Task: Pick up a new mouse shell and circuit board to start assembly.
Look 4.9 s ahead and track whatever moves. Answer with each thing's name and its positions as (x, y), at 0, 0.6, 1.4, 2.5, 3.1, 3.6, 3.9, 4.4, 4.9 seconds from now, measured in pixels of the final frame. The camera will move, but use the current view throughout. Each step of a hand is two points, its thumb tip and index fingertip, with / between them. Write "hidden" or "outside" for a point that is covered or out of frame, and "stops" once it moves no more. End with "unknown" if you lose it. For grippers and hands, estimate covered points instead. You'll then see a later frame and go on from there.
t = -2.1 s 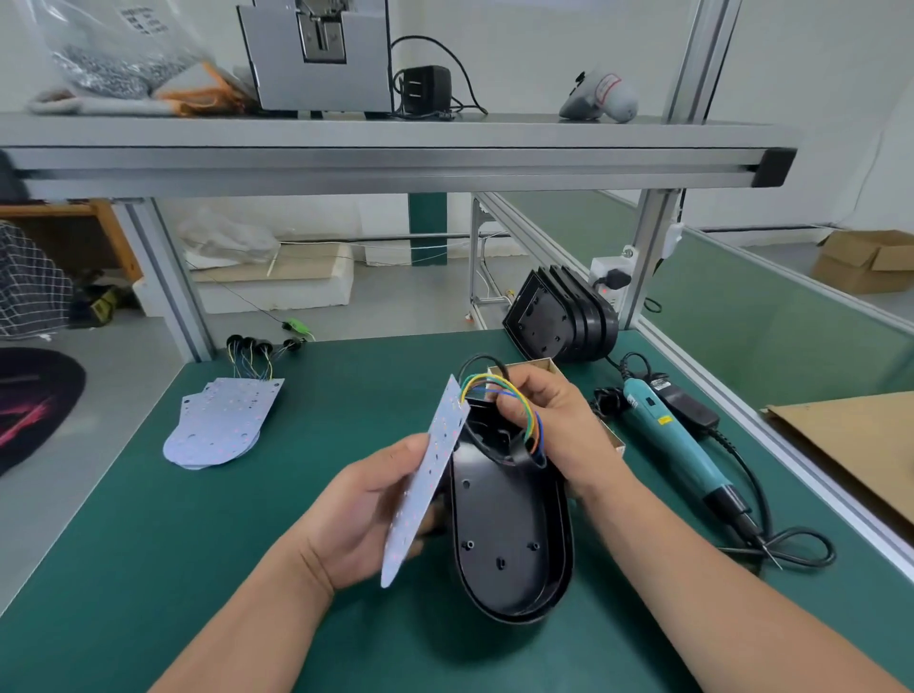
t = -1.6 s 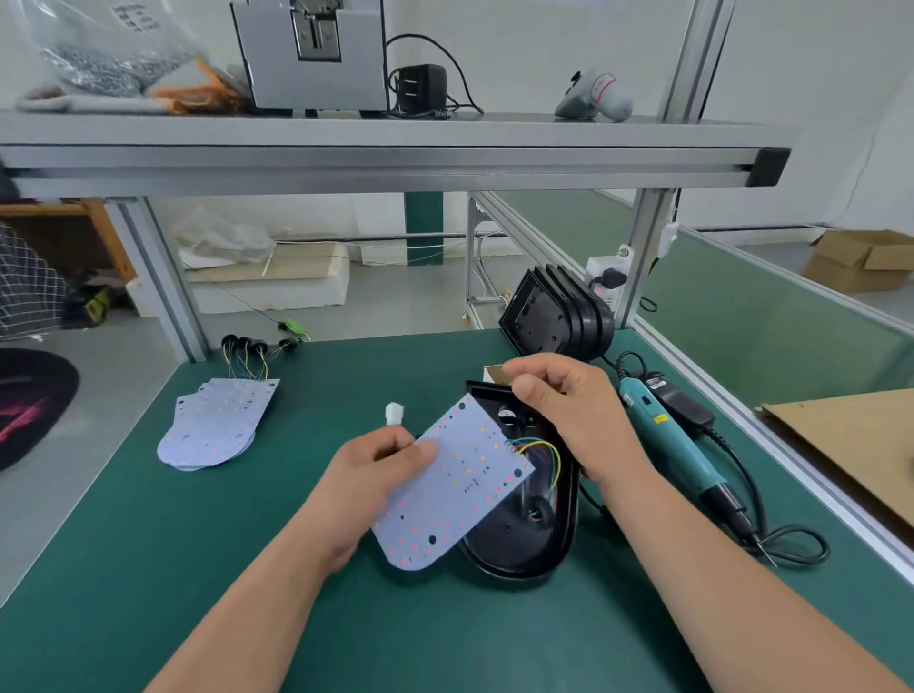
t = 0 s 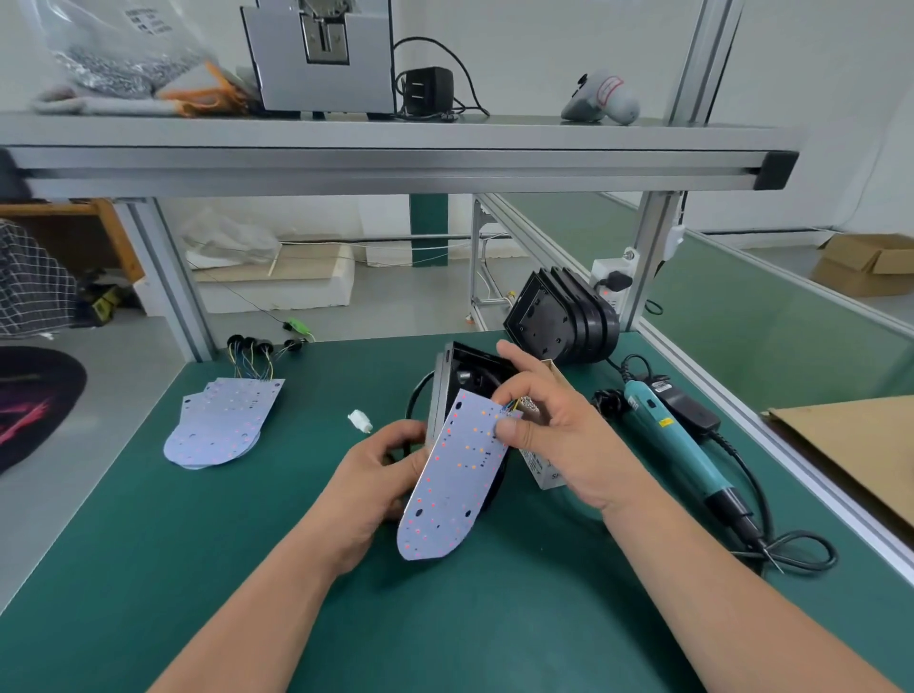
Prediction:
black plastic shell: (464, 421) (454, 423) (440, 419) (450, 410) (468, 445) (456, 478) (463, 494) (443, 478) (434, 464)
white LED circuit board with cable: (456, 476) (474, 434) (509, 429) (514, 468) (532, 490) (523, 498) (531, 496) (512, 502) (507, 503)
left hand: (444, 443)/(449, 436) (427, 445)/(431, 427) (403, 422)/(403, 421) (368, 393)/(397, 384) (372, 408)/(352, 447) (396, 406)/(382, 377) (397, 437)/(397, 417) (369, 420)/(361, 415) (382, 455)/(379, 419)
right hand: (491, 428)/(493, 411) (519, 395)/(512, 379) (533, 373)/(519, 373) (494, 367)/(492, 366) (488, 375)/(502, 396) (473, 395)/(492, 410) (493, 405)/(473, 398) (464, 410)/(442, 403) (447, 408)/(444, 379)

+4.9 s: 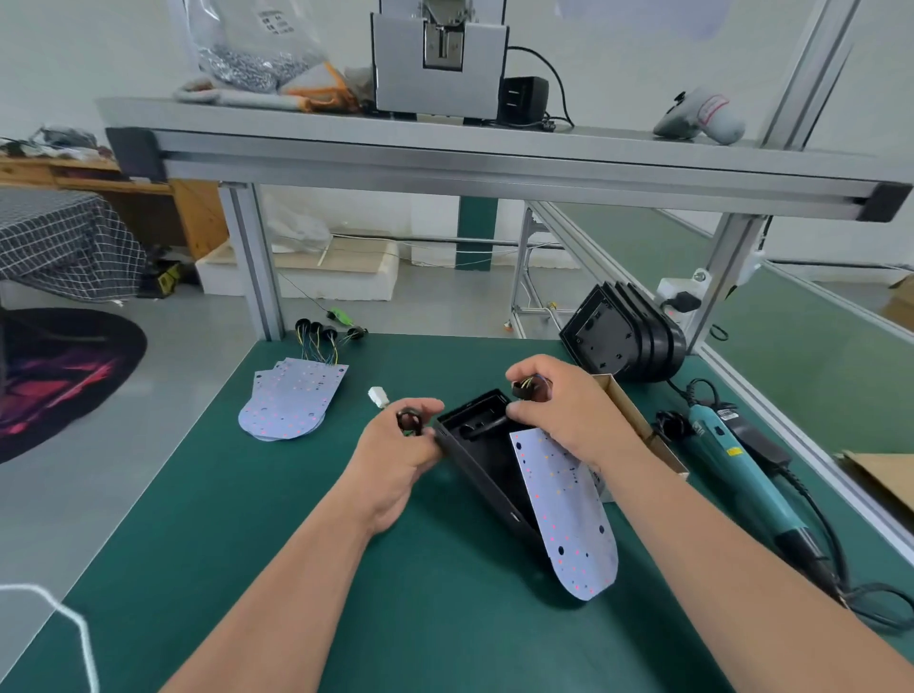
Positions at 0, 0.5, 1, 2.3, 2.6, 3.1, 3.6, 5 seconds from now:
black plastic shell: (493, 464) (514, 472) (512, 468) (483, 464) (482, 466) (484, 468) (488, 470) (494, 457)
white LED circuit board with cable: (564, 512) (579, 514) (579, 521) (562, 541) (562, 544) (565, 546) (575, 550) (560, 496)
left hand: (442, 449)/(442, 414) (482, 449)/(479, 437) (480, 438)/(471, 445) (460, 453)/(473, 423) (460, 448)/(473, 415) (463, 444)/(480, 412) (459, 440)/(484, 405) (469, 439)/(478, 427)
right hand: (509, 411)/(509, 382) (506, 401)/(509, 380) (503, 396)/(498, 373) (480, 416)/(472, 402) (478, 423)/(472, 413) (482, 418)/(485, 411) (492, 427)/(457, 413) (533, 383)/(539, 406)

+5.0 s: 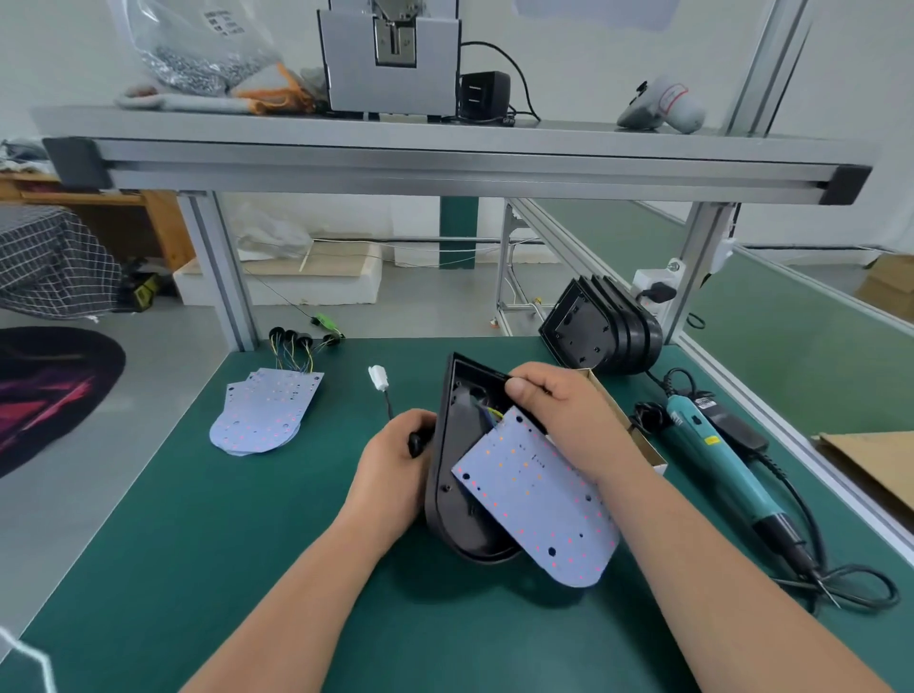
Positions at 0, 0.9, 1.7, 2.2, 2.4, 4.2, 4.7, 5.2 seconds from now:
black plastic shell: (471, 460) (507, 447) (502, 470) (508, 444) (508, 446) (492, 443) (497, 449) (491, 467)
white LED circuit board with cable: (538, 496) (583, 507) (575, 530) (549, 531) (551, 531) (508, 442) (519, 447) (512, 465)
left hand: (446, 443)/(454, 430) (438, 412)/(453, 398) (444, 414)/(466, 432) (465, 441)/(441, 473) (462, 442)/(472, 461) (466, 425)/(471, 425) (475, 448)/(473, 424) (472, 437)/(468, 432)
right hand: (508, 383)/(515, 406) (536, 374)/(546, 403) (522, 383)/(550, 414) (534, 373)/(533, 372) (523, 416)/(533, 391) (525, 419)/(523, 428) (537, 413)/(525, 416) (499, 398)/(507, 386)

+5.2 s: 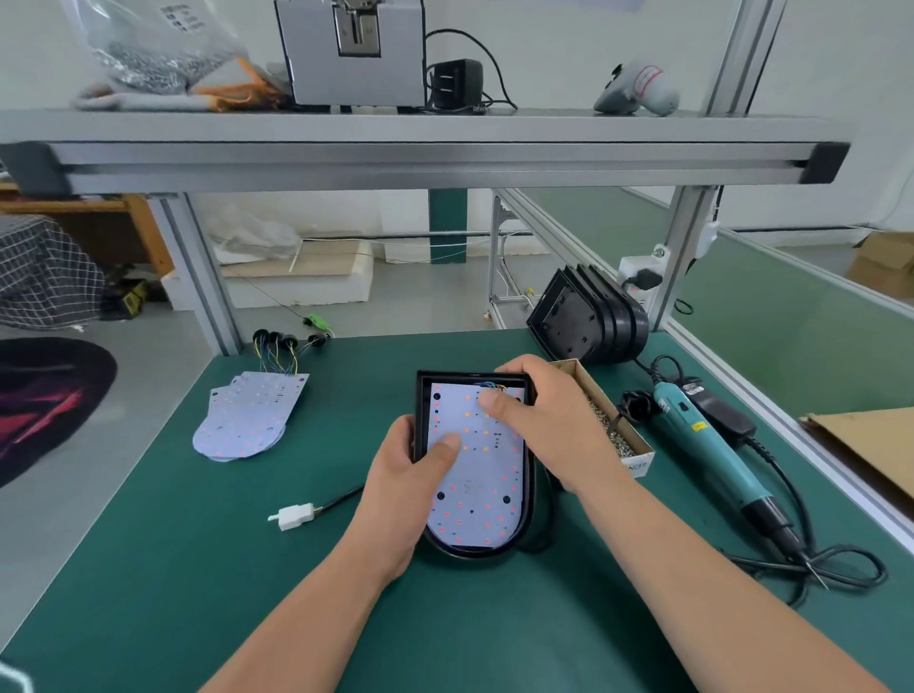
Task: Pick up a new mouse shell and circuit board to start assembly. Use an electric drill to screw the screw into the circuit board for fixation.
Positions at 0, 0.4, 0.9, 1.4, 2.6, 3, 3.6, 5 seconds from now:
black plastic shell: (476, 463) (470, 467) (460, 471) (470, 496) stops
white LED circuit board with cable: (476, 464) (466, 469) (458, 475) (474, 502) stops
teal electric screwdriver: (723, 464) (723, 464) (723, 464) (722, 462) (765, 408) (774, 410) (772, 410) (602, 385)
left hand: (456, 433)/(453, 428) (443, 428)/(450, 424) (433, 443)/(433, 450) (444, 485)/(444, 458) (569, 422)/(565, 431) (584, 440)/(581, 450) (590, 420)/(599, 430) (463, 466)/(454, 465)
right hand: (482, 393)/(490, 380) (481, 407)/(485, 388) (531, 365)/(527, 358) (686, 439)/(705, 416) (741, 391)/(716, 381) (750, 396)/(721, 376) (747, 396)/(722, 380) (610, 325)/(601, 351)

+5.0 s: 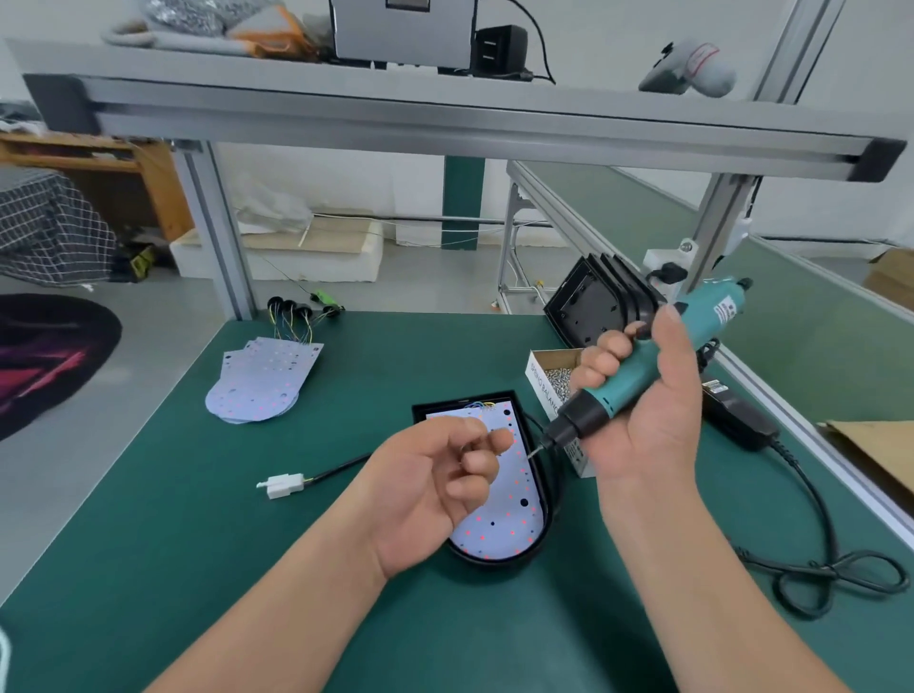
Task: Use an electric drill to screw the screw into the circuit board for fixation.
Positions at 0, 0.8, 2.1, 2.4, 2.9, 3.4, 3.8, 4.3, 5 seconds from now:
teal electric screwdriver: (646, 364) (658, 380) (675, 376) (667, 376) (663, 387) (647, 386) (610, 391) (599, 388) (577, 389)
small silver screw: hidden hidden (515, 450) (512, 450) (520, 445) (513, 464) (506, 509) (496, 518) (492, 522)
left hand: (485, 442)/(476, 440) (512, 456)/(505, 445) (515, 473)/(510, 457) (511, 468)/(513, 454) (512, 455)/(515, 441) (439, 422)/(380, 447) (459, 456)/(417, 471) (456, 456)/(413, 465) (455, 456)/(412, 464)
right hand: (648, 309)/(635, 335) (648, 328)/(641, 333) (662, 329)/(662, 336) (668, 323)/(648, 332) (661, 334)/(647, 344) (636, 334)/(628, 345) (580, 353)/(578, 357) (554, 364)/(556, 361) (515, 397)/(524, 400)

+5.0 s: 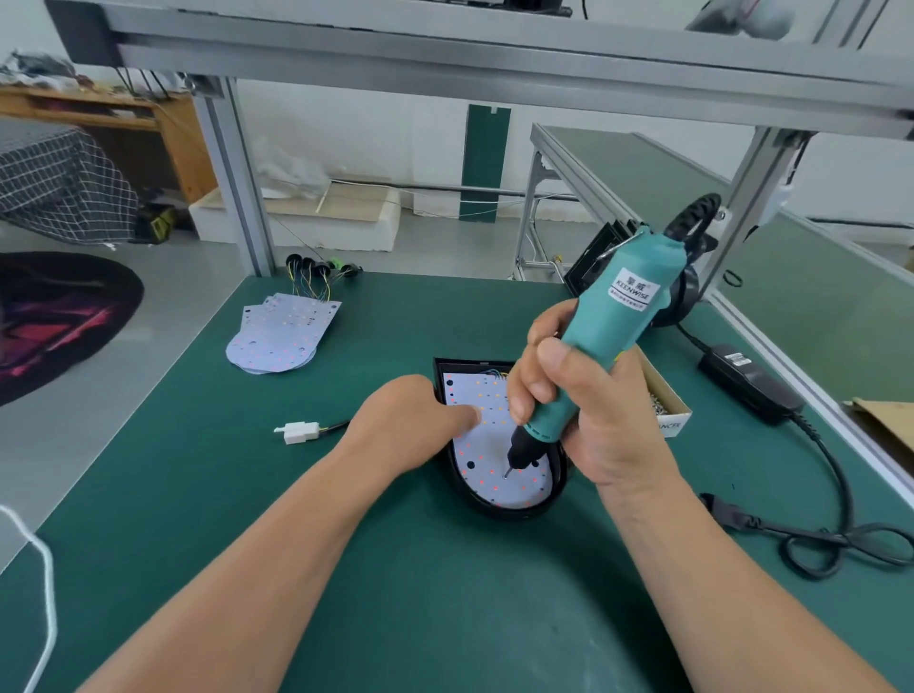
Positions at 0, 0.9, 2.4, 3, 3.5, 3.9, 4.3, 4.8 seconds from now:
black plastic shell: (497, 436) (515, 443) stops
white LED circuit board with cable: (494, 439) (520, 449) stops
teal electric screwdriver: (600, 343) (680, 348) (704, 343) (703, 338) (702, 337) (703, 337) (694, 336) (674, 353)
left hand: (469, 414)/(427, 418) (471, 373)/(491, 368) (528, 400)/(548, 409) (517, 421)/(540, 412) (523, 426)/(537, 410) (517, 423)/(533, 408) (514, 423)/(533, 411) (513, 406)/(530, 397)
right hand: (536, 348)/(544, 353) (667, 300)/(663, 302) (703, 293)/(695, 292) (697, 290)/(690, 291) (693, 295)/(688, 295) (692, 293)/(688, 294) (682, 289)/(676, 295) (667, 299)/(662, 316)

